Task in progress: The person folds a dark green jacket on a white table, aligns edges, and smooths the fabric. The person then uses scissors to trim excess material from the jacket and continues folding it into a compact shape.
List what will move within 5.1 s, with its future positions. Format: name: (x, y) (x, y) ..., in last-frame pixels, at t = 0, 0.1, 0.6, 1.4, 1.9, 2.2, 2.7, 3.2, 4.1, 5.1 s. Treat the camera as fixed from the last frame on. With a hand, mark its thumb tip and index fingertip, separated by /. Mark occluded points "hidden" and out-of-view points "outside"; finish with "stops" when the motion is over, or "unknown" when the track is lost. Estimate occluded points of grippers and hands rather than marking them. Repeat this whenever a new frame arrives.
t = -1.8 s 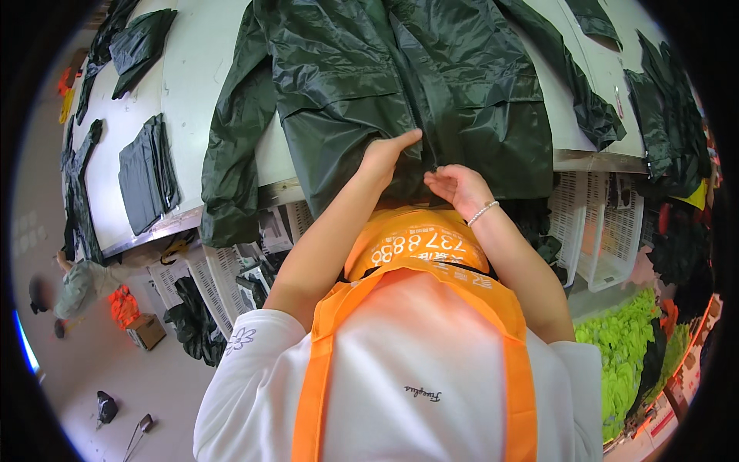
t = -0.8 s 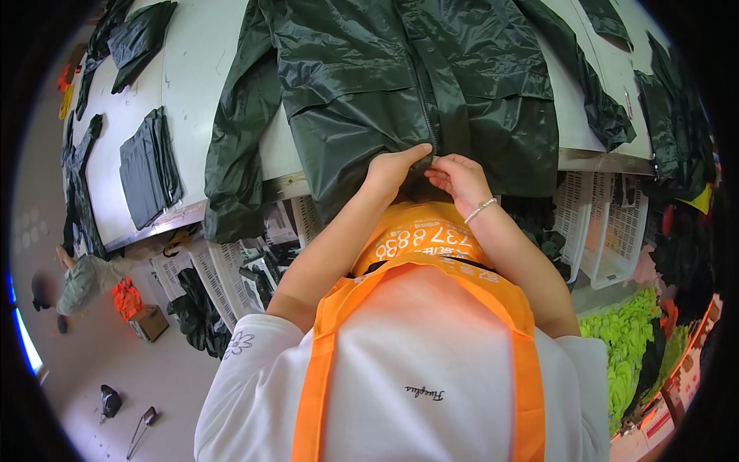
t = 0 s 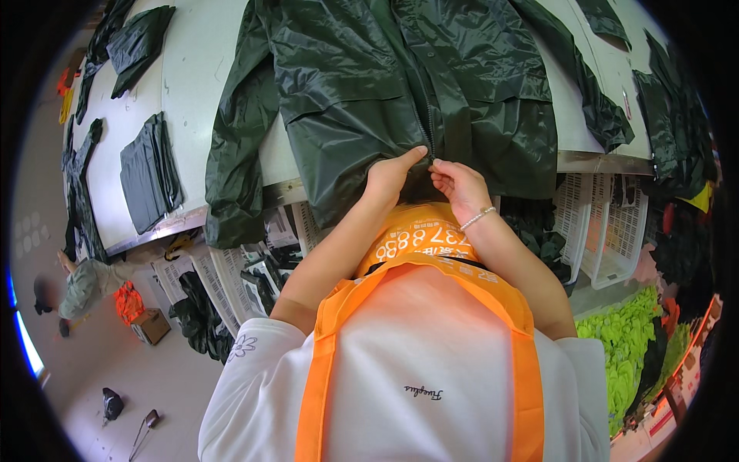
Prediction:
dark green rain jacket: (408, 60) (408, 59) (409, 61) (408, 65) (403, 88) (397, 90) (393, 65) (380, 54) (378, 69) (374, 58)
left hand: (420, 146)/(419, 157) (422, 147)/(419, 158) (423, 153)/(419, 159) (433, 175)/(434, 190) (436, 254)/(424, 267) (443, 258)/(418, 256) (353, 6)/(342, 21) (355, 4)/(355, 12) (389, 101)/(369, 120) (310, 109)/(301, 97)
right hand: (437, 161)/(436, 163) (437, 161)/(436, 163) (438, 159)/(438, 163) (440, 181)/(444, 185) (398, 2)/(392, 3) outside (368, 3)/outside (360, 11)/(365, 10) (396, 100)/(408, 100) (419, 98)/(424, 86)

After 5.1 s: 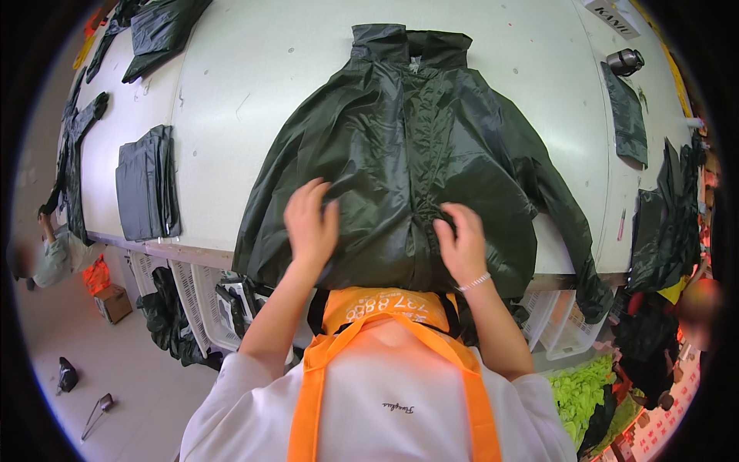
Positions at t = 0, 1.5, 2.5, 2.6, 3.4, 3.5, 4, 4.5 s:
dark green rain jacket: (410, 167) (430, 141) (438, 158) (438, 157) (437, 161) (439, 163) (434, 181) (450, 162)
left hand: (334, 203)/(327, 186) (429, 162)/(420, 173) (438, 230)/(439, 215) (438, 229)/(440, 214) (408, 267)/(409, 270) (413, 265)/(414, 266) (421, 270)/(422, 265) (413, 257)/(423, 258)
right hand: (440, 223)/(447, 210) (431, 179)/(436, 175) (454, 236)/(463, 224) (455, 235)/(463, 223) (445, 268)/(453, 257) (444, 277)/(450, 268) (437, 284)/(437, 275) (429, 282)/(425, 265)

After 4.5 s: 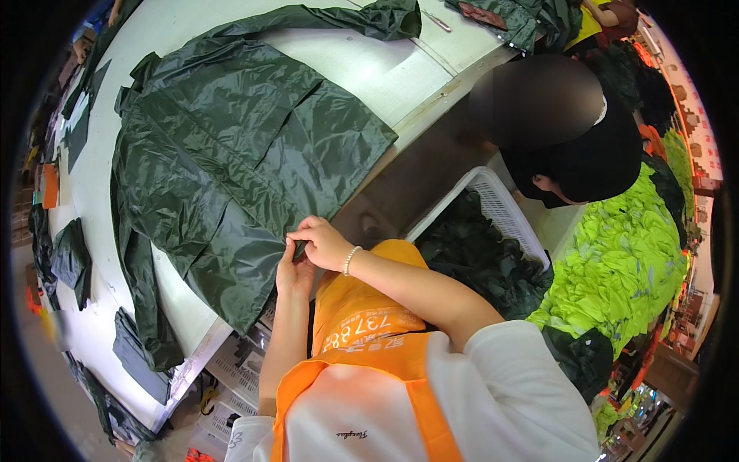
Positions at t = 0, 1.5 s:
dark green rain jacket: (225, 162) (229, 137)
left hand: (285, 239)/(297, 233) (275, 225)/(246, 209)
right hand: (309, 244)/(290, 237) (330, 176)/(326, 145)

